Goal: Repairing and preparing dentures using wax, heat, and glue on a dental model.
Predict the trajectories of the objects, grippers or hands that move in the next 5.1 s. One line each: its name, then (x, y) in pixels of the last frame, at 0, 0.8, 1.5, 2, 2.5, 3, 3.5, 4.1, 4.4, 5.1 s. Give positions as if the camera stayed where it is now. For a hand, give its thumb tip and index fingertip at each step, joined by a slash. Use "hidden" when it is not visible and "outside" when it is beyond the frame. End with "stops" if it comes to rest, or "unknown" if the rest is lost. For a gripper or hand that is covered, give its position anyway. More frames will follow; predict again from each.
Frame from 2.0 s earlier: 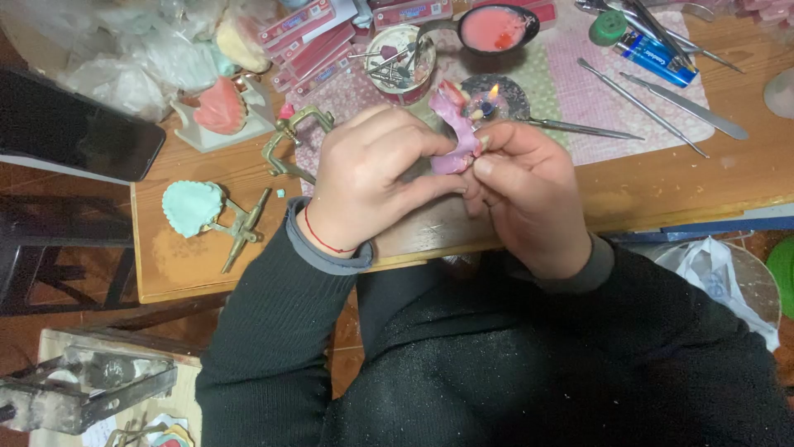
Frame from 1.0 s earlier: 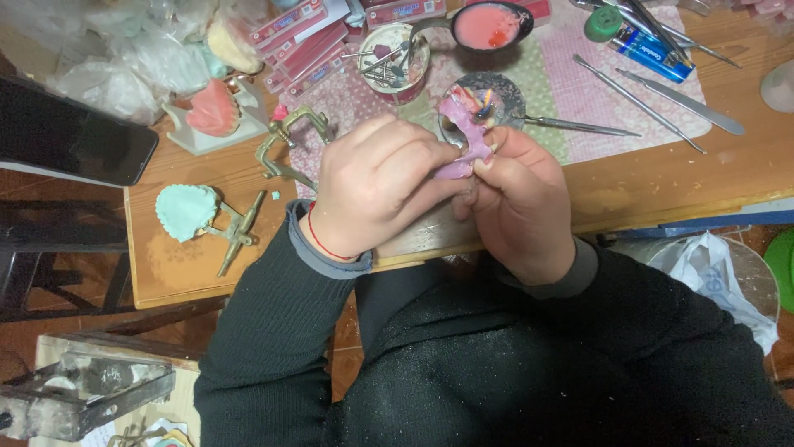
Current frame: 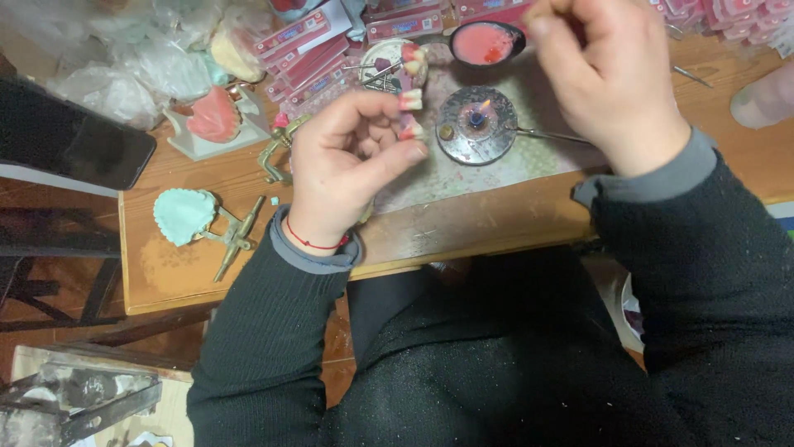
pink wax partial denture: (411, 94) (409, 86) (412, 105) (410, 89) (420, 93) (429, 110) (432, 121) (432, 115) (440, 115) (451, 126)
round-handled metal wax spatula: (556, 137) (541, 138) (564, 122) (557, 121) (561, 121) (557, 122) (552, 125) (551, 125) (555, 126) (523, 167)
left hand: (415, 149)/(405, 108) (388, 134)/(398, 95) (403, 151)/(402, 118) (387, 132)/(397, 106) (396, 140)/(407, 113) (417, 153)/(413, 118) (425, 151)/(418, 135) (424, 154)/(419, 117) (427, 158)/(424, 118) (433, 168)/(438, 135)
right hand: (555, 26)/(547, 35) (569, 148)/(565, 146) (551, 119)/(538, 103) (562, 112)/(545, 108) (565, 113)/(547, 109) (568, 115)/(547, 110) (566, 116)/(547, 118) (566, 115)/(546, 115) (568, 118)/(547, 118) (537, 172)/(512, 168)

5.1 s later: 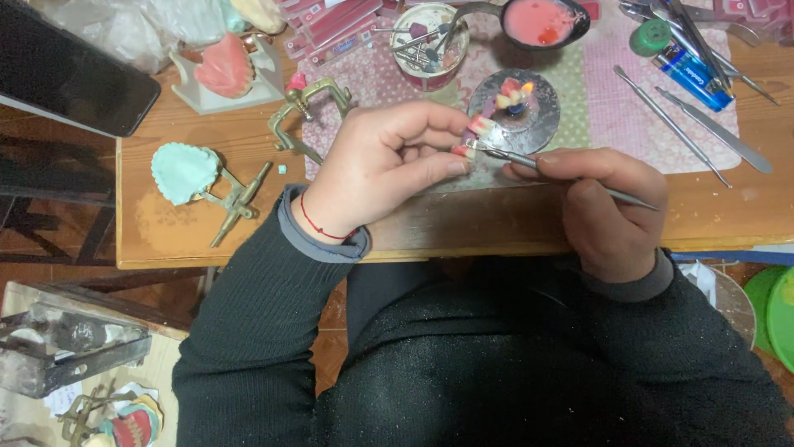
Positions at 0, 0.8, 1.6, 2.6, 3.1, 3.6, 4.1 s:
pink wax partial denture: (488, 117) (491, 124) (487, 115) (496, 121) (492, 127) (494, 130) (490, 135)
right hand: (581, 184)/(550, 173) (569, 184)/(540, 180) (569, 189)/(538, 172) (579, 191)/(551, 179) (569, 198)/(550, 175) (571, 194)/(556, 170) (550, 195)/(539, 174)

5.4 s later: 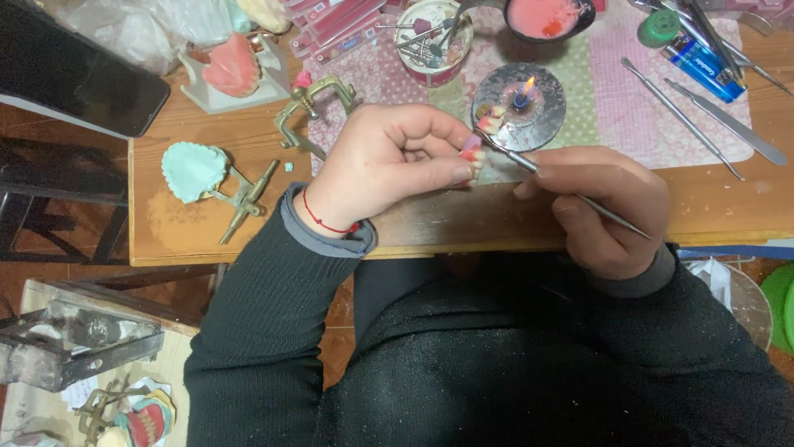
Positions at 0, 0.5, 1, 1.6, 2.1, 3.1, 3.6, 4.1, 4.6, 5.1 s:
pink wax partial denture: (480, 138) (479, 138) (476, 138) (484, 122) (478, 119) (469, 126) (469, 124) (469, 126) (472, 126) (466, 123)
round-handled metal wax spatula: (561, 183) (559, 187) (583, 181) (609, 126) (611, 128) (576, 178) (576, 178) (572, 184) (577, 172) (624, 139)
left hand: (459, 167)/(470, 143) (458, 169)/(468, 143) (461, 167)/(470, 140) (462, 169)/(467, 134) (456, 157)/(458, 125) (457, 161)/(459, 122) (458, 159)/(455, 124) (458, 161)/(458, 119) (459, 160)/(459, 121) (446, 138)/(453, 108)
right hand: (560, 190)/(544, 172) (558, 195)/(546, 181) (569, 180)/(556, 169) (629, 114)/(603, 118) (626, 116)/(598, 118) (588, 180)/(561, 166) (584, 180)/(557, 167) (566, 191)/(547, 175) (589, 192)/(566, 157) (648, 152)/(623, 129)

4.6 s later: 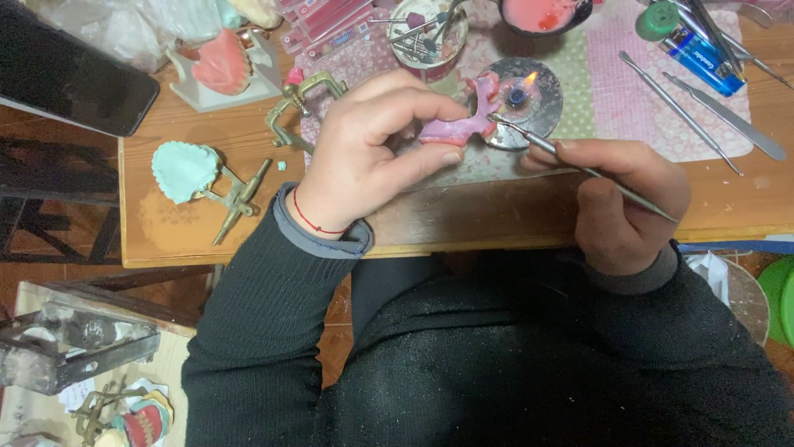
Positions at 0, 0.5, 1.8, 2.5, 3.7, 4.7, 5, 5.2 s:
pink wax partial denture: (471, 119) (464, 116) (472, 125) (455, 113) (465, 124) (484, 182) (487, 195) (494, 204)
round-handled metal wax spatula: (581, 166) (632, 132) (623, 125) (671, 140) (654, 117) (652, 158) stops
flat-handled metal scalpel: (729, 118) (729, 118) (729, 118) (729, 118) (729, 118) (729, 118) (727, 122) (732, 138)
left hand: (457, 154)/(458, 113) (444, 131)/(451, 100) (439, 116)/(443, 87) (411, 83)/(442, 81) (453, 152)/(453, 117) (499, 221)/(493, 200) (491, 232)/(492, 213) (473, 218)/(469, 198)
right hand: (593, 188)/(568, 151) (654, 145)/(628, 122) (632, 111)/(602, 115) (652, 166)/(616, 145) (565, 182)/(609, 106) (754, 132)/(750, 133) (743, 132)/(749, 118) (734, 143)/(736, 125)

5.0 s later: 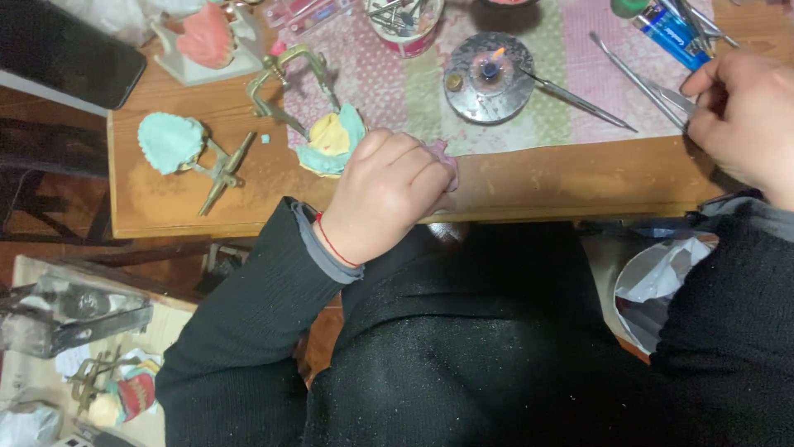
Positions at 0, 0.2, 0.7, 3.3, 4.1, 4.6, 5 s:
pink wax partial denture: (443, 161) (449, 170) (447, 176) (426, 144) (457, 162) (473, 167) (479, 163)
flat-handled metal scalpel: (670, 96) (676, 112) (573, 168) hidden hidden hidden (506, 191)
left hand: (448, 198)/(446, 178) (430, 185)/(425, 164) (439, 178)/(440, 168) (420, 148)/(413, 119) (466, 230)/(459, 123) (463, 187)/(469, 175) (463, 180)/(462, 162)
right hand: (700, 114)/(704, 100) (692, 125)/(693, 107) (578, 152)/(581, 130) (603, 13)/outside (500, 162)/(502, 130) (503, 164)/(493, 123) (486, 195)/(531, 159)

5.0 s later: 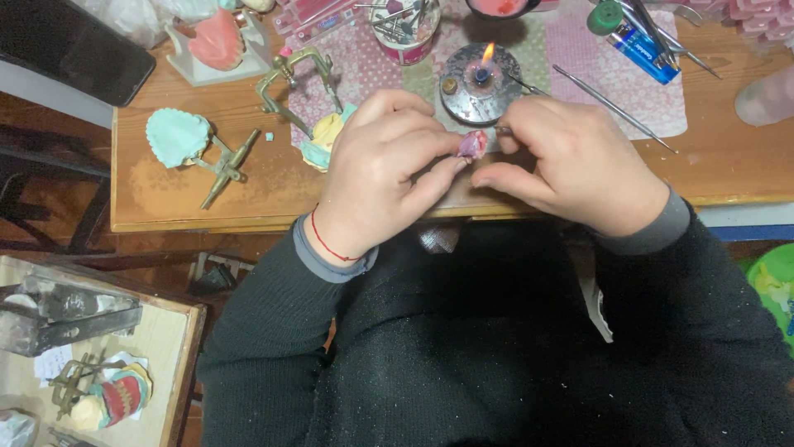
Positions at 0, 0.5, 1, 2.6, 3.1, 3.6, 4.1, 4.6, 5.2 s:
pink wax partial denture: (471, 147) (481, 143) (486, 141) (464, 116) (450, 117) (447, 124) (443, 132) (451, 155) (447, 158)
flat-handled metal scalpel: (499, 129) (496, 127) hidden hidden hidden hidden hidden (482, 139) (488, 136)
left hand: (457, 159)/(456, 140) (465, 161)/(464, 140) (475, 162)/(463, 145) (457, 128)/(446, 125) (442, 118)/(437, 124) (437, 119)/(439, 134) (443, 159)/(442, 112) (429, 158)/(445, 124) (432, 151)/(441, 127)
right hand: (476, 179)/(518, 146) (482, 171)/(528, 144) (482, 168)/(519, 144) (524, 65)/(558, 71) unknown

